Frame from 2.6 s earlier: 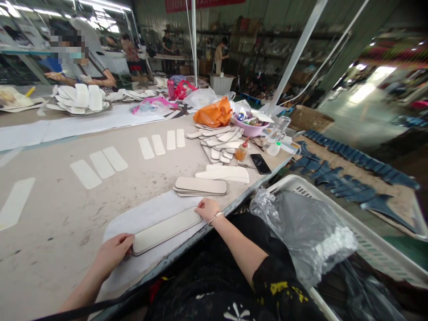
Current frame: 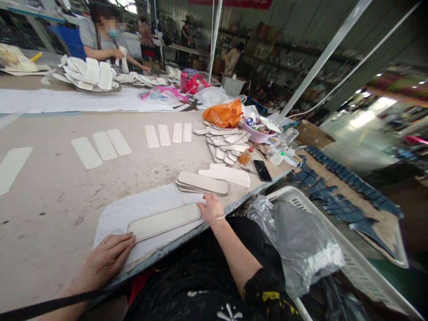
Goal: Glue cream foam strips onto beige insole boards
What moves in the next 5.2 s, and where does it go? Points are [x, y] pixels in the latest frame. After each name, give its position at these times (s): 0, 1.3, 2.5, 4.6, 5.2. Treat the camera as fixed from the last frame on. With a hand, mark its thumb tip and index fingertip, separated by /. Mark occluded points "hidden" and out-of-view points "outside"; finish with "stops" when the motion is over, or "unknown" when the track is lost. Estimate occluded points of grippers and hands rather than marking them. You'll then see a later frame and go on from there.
cream foam strip: [165, 221] [159, 224] [183, 191] hidden hidden
beige insole board: [166, 224] [160, 226] [184, 194] hidden hidden
cream foam strip: [12, 169] [12, 169] [12, 169] hidden [145, 233]
beige insole board: [203, 182] [203, 182] [203, 182] [161, 214] [189, 225]
left hand: [130, 249]/[136, 241] [184, 237]/[183, 213] unknown
right hand: [197, 203]/[201, 198] [185, 229]/[188, 208] [210, 181]/[213, 189] [181, 217]/[179, 207] [195, 209]/[195, 210]

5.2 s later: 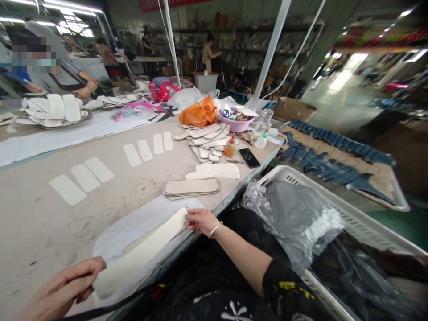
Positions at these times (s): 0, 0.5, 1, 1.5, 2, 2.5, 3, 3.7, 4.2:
cream foam strip: [142, 253] [156, 237] [158, 236] [157, 235] [156, 234] [151, 236] [151, 237] [159, 234] [153, 237]
beige insole board: [139, 243] [139, 243] [145, 235] [140, 236] [134, 236] [130, 235] [141, 236] [151, 238] [143, 242]
right hand: [184, 216]/[185, 217] [189, 218]/[190, 220] [190, 217]/[193, 213] [190, 218]/[193, 214] [189, 218]/[193, 214] [173, 224]/[179, 205] [166, 241]/[170, 215] [175, 239]/[174, 217] [163, 254]/[163, 224]

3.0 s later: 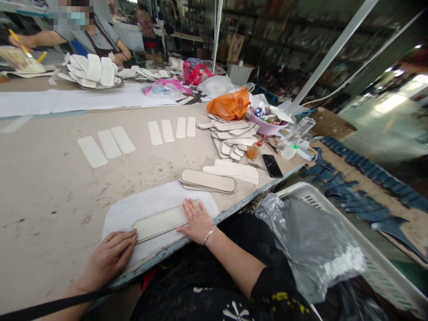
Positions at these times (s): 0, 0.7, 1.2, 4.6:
cream foam strip: [164, 222] [172, 217] [170, 218] [233, 132]
beige insole board: [165, 225] [171, 224] [166, 225] [233, 134]
beige insole board: [208, 180] [208, 180] [208, 180] [190, 182]
left hand: [133, 246]/[138, 240] [162, 241]/[166, 219] [162, 243]/[165, 220] [132, 216]/[137, 217]
right hand: [175, 229]/[182, 203] [184, 228]/[186, 207] [171, 242]/[177, 211] [210, 197]/[200, 197]

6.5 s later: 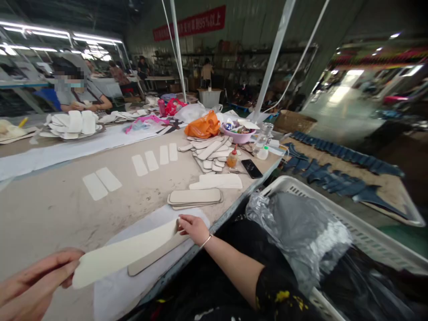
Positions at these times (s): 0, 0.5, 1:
cream foam strip: [127, 252] [161, 244] [162, 244]
right hand: [177, 221]/[176, 218] [193, 222]/[194, 219] [191, 222]/[196, 218]

